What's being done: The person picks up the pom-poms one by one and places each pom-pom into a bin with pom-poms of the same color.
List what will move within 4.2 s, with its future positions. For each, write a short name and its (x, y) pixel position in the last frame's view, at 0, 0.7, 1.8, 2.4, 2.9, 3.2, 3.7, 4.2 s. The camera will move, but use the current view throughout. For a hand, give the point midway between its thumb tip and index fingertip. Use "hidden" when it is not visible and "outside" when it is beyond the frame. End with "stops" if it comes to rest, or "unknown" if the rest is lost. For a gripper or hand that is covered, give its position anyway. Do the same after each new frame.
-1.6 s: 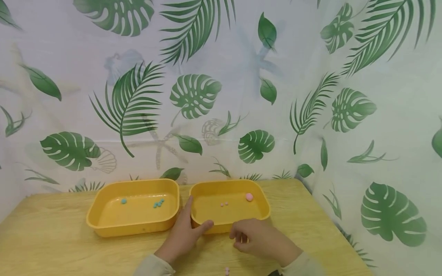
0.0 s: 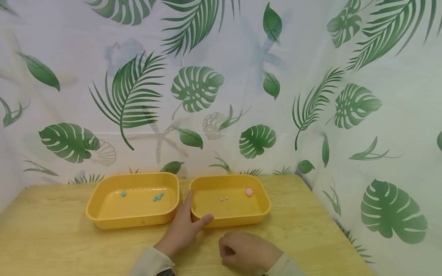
small pink pom-pom: hidden hidden (244, 207) (244, 206) (243, 187) (239, 189) (233, 192) (228, 195)
right hand: (231, 250) (234, 242) (249, 202) (249, 200) (249, 183) (244, 181) (238, 189) (237, 189)

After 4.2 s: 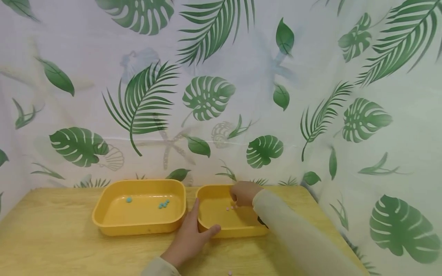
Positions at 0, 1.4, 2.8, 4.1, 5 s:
small pink pom-pom: (230, 273) (230, 272) (239, 246) (253, 216) (245, 203)
right hand: (243, 198) (237, 263) (244, 238) (258, 211) (251, 199)

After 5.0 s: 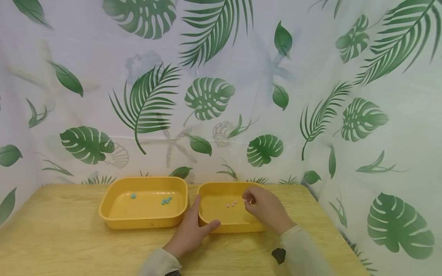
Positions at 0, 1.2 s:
right hand: (250, 197) (236, 195)

